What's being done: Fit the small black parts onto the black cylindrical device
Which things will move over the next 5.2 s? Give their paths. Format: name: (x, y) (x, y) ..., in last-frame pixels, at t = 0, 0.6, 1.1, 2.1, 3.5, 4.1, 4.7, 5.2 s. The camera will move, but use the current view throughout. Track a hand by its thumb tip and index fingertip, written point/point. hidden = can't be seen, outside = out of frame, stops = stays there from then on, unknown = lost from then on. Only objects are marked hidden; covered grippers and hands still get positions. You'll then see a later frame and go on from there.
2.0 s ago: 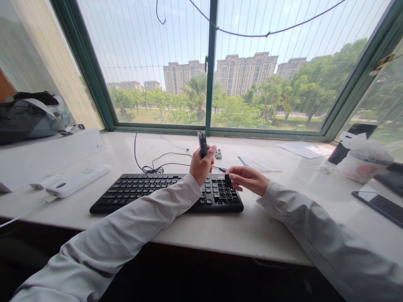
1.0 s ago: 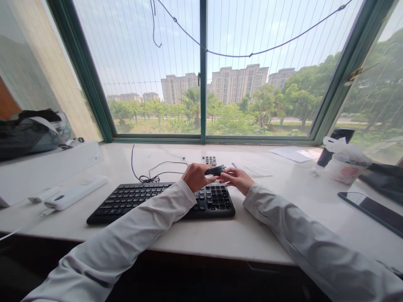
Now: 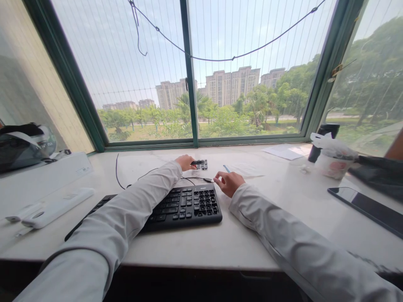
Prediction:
black cylindrical tool: (196, 163) (197, 163) (196, 162) (198, 160) (197, 159) (179, 149) (176, 166) (176, 164)
left hand: (196, 169)/(195, 167) (197, 169)/(196, 168) (197, 169)/(195, 167) (198, 164)/(194, 164) (197, 163)/(196, 162) (189, 147)/(186, 157) (185, 160)/(185, 168) (186, 158)/(184, 167)
right hand: (214, 180)/(216, 181) (214, 180)/(216, 182) (214, 180)/(216, 182) (215, 181)/(217, 182) (215, 181)/(217, 183) (214, 181)/(216, 183) (193, 181)/(192, 197) (198, 180)/(197, 191)

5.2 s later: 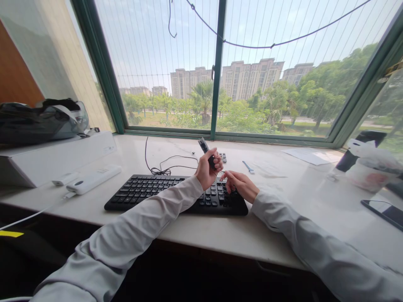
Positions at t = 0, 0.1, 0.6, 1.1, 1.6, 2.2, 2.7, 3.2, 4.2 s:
black cylindrical tool: (207, 154) (210, 152) (228, 164) (227, 163) (213, 161) (217, 161) (223, 160) (222, 161) (210, 158)
left hand: (218, 148)/(215, 157) (221, 149)/(217, 156) (240, 167)/(232, 174) (238, 166)/(229, 176) (226, 160)/(216, 168) (228, 162)/(221, 169) (234, 161)/(228, 168) (233, 162)/(226, 168) (223, 158)/(216, 166)
right hand: (225, 172)/(221, 182) (229, 170)/(226, 179) (231, 171)/(231, 182) (233, 169)/(232, 180) (226, 180)/(228, 185) stops

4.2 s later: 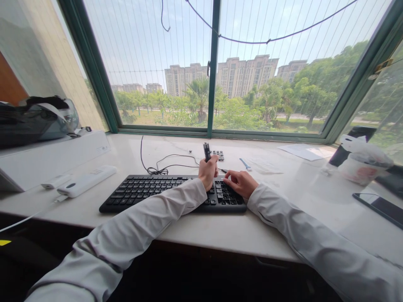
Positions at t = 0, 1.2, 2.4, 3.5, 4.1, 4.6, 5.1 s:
black cylindrical tool: (208, 157) (220, 159) (224, 158) (227, 158) (220, 160) (219, 157) (217, 155)
left hand: (221, 156)/(213, 164) (230, 164)/(223, 168) (234, 163)/(227, 167) (236, 162)/(229, 167) (231, 162)/(225, 166) unknown

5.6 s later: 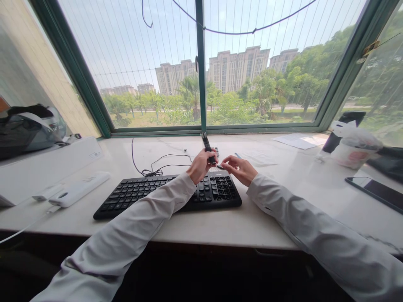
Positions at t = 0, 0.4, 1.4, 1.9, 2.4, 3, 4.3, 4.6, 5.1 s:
black cylindrical tool: (208, 148) (229, 153) (236, 157) (225, 150) (223, 156) (226, 158) (223, 158) stops
left hand: (216, 152)/(216, 152) (229, 165)/(225, 160) (213, 167)/(208, 169) (207, 163)/(203, 165) (207, 166)/(203, 168) (206, 167)/(202, 168) (213, 181)/(213, 178) stops
right hand: (222, 165)/(222, 166) (226, 158)/(221, 155) (221, 168)/(223, 170) (219, 148)/(220, 156) (216, 153)/(219, 161) (221, 151)/(222, 161) (214, 158)/(218, 162) (216, 157)/(218, 164) (213, 158)/(217, 164)

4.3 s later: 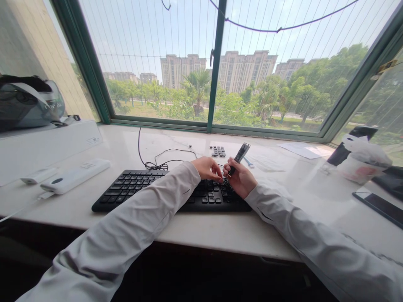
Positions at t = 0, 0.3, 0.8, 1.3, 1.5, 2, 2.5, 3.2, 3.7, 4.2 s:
black cylindrical tool: (238, 159) (239, 160) (237, 158) (237, 160) (234, 159) (233, 159) (234, 158) (235, 156) (228, 155) (228, 155)
left hand: (223, 182)/(221, 179) (221, 181)/(220, 178) (220, 181)/(220, 178) (221, 181)/(220, 178) (220, 182)/(219, 178) (221, 182)/(219, 179) (221, 182)/(220, 180) (220, 181)/(219, 179) (218, 173)/(216, 172) (219, 178)/(218, 175)

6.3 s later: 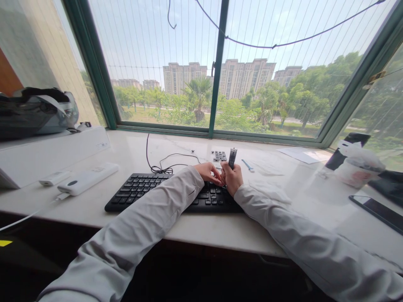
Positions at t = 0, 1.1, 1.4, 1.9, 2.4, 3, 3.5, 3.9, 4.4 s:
black cylindrical tool: (232, 161) (234, 159) (230, 160) (231, 160) (232, 161) (241, 155) (252, 152) (251, 152) (244, 150)
left hand: (222, 186)/(221, 184) (223, 187)/(222, 183) (223, 188)/(220, 184) (223, 187)/(221, 184) (223, 188)/(221, 184) (224, 187)/(223, 183) (224, 188)/(228, 187) (225, 187)/(227, 188) (230, 167)/(226, 168)
right hand: (221, 163)/(225, 172) (224, 159)/(225, 166) (223, 161)/(222, 171) (223, 162)/(223, 172) (221, 163)/(227, 173) (231, 154)/(238, 162) (239, 151)/(247, 159) (239, 151)/(246, 160) (237, 149)/(240, 156)

